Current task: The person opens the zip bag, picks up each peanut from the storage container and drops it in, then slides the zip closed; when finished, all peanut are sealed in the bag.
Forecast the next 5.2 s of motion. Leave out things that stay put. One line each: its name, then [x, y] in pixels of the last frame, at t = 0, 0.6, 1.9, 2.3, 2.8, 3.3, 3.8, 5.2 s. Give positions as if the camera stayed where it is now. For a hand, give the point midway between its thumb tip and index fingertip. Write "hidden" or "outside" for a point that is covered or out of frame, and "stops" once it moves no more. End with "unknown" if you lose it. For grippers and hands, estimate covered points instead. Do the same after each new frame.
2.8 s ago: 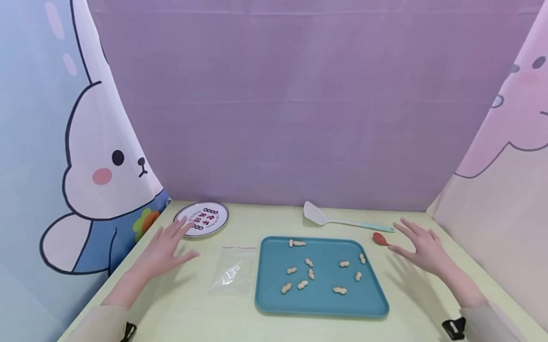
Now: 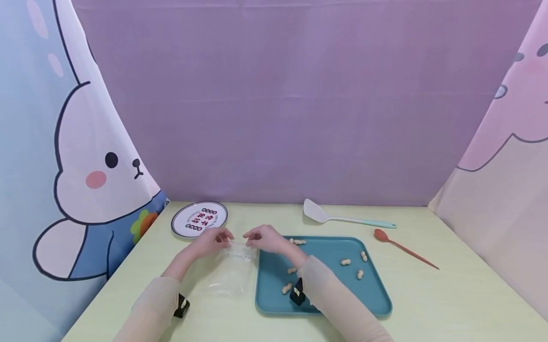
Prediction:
clear plastic zip bag: [231, 269] [237, 255] [241, 246] [247, 240] [249, 239] [249, 235] [249, 234] [245, 238]
left hand: [228, 243] [232, 227] [244, 234] [237, 238] [236, 236] [246, 229] [240, 230] [248, 234]
right hand: [243, 240] [245, 238] [248, 234] [260, 228] [265, 231] [261, 231] [258, 230] [252, 240]

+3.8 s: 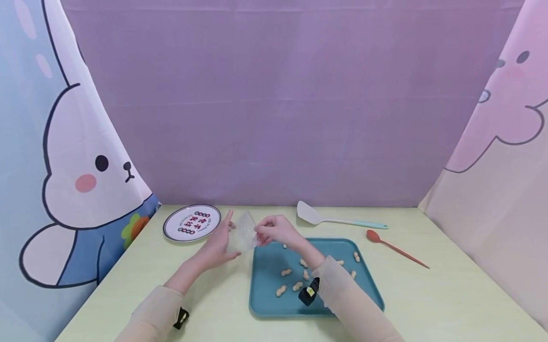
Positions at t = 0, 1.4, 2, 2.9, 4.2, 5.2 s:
peanut in shell: [340, 263] [340, 263] [340, 263] [340, 263] [338, 262] [288, 231]
left hand: [234, 232] [241, 237] stops
right hand: [252, 232] [246, 242] [255, 240] [336, 244] [338, 263] [289, 233]

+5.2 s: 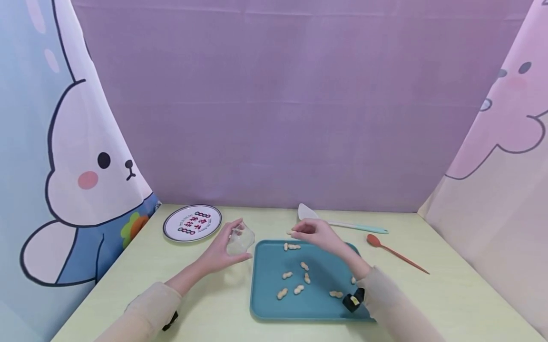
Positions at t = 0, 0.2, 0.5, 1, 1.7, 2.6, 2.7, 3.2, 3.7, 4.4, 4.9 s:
peanut in shell: [291, 233] [277, 231] [258, 231] [246, 233] hidden hidden hidden hidden hidden hidden hidden
right hand: [291, 235] [277, 231] [259, 231] [246, 234] [249, 232] [326, 244] [334, 246] [352, 258] [350, 261] [349, 264] [347, 266]

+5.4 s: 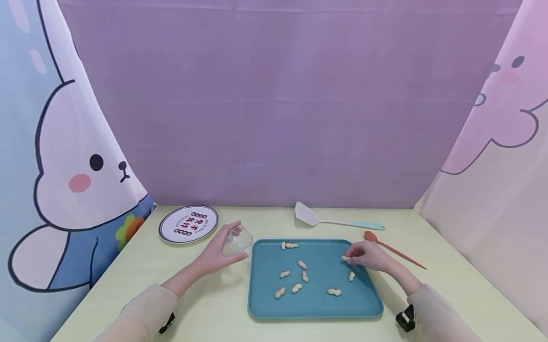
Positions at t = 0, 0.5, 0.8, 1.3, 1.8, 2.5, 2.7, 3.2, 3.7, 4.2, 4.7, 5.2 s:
peanut in shell: [346, 258] [329, 244] [309, 238] [270, 231] [243, 233] hidden hidden hidden hidden hidden hidden hidden
right hand: [345, 261] [329, 245] [306, 239] [270, 232] [244, 234] [246, 231] [256, 230] [297, 240] [338, 257] [349, 272] [348, 277] [347, 276]

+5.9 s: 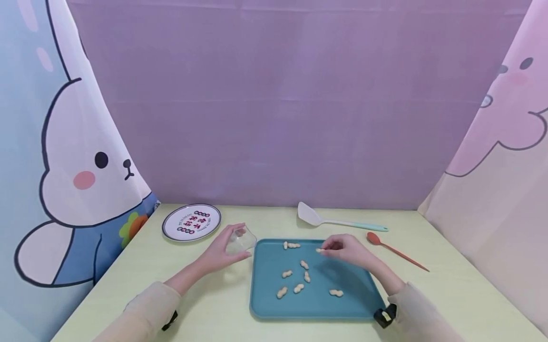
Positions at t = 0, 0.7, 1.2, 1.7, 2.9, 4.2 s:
peanut in shell: [320, 251] [268, 236] [247, 237] [245, 236] hidden hidden
right hand: [320, 253] [267, 236] [246, 238] [246, 237] [295, 235] [296, 250]

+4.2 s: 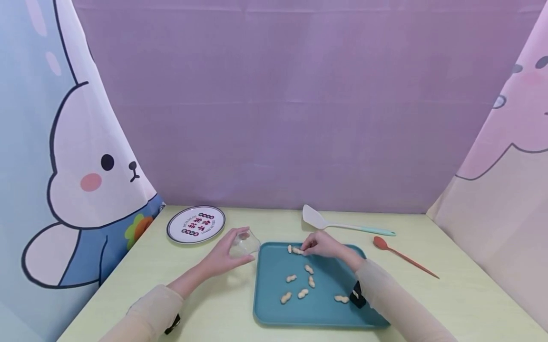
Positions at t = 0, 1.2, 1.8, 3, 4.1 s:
peanut in shell: [297, 251] [306, 249] [281, 241] hidden hidden
right hand: [300, 253] [307, 251] [282, 242] [250, 243] [312, 261]

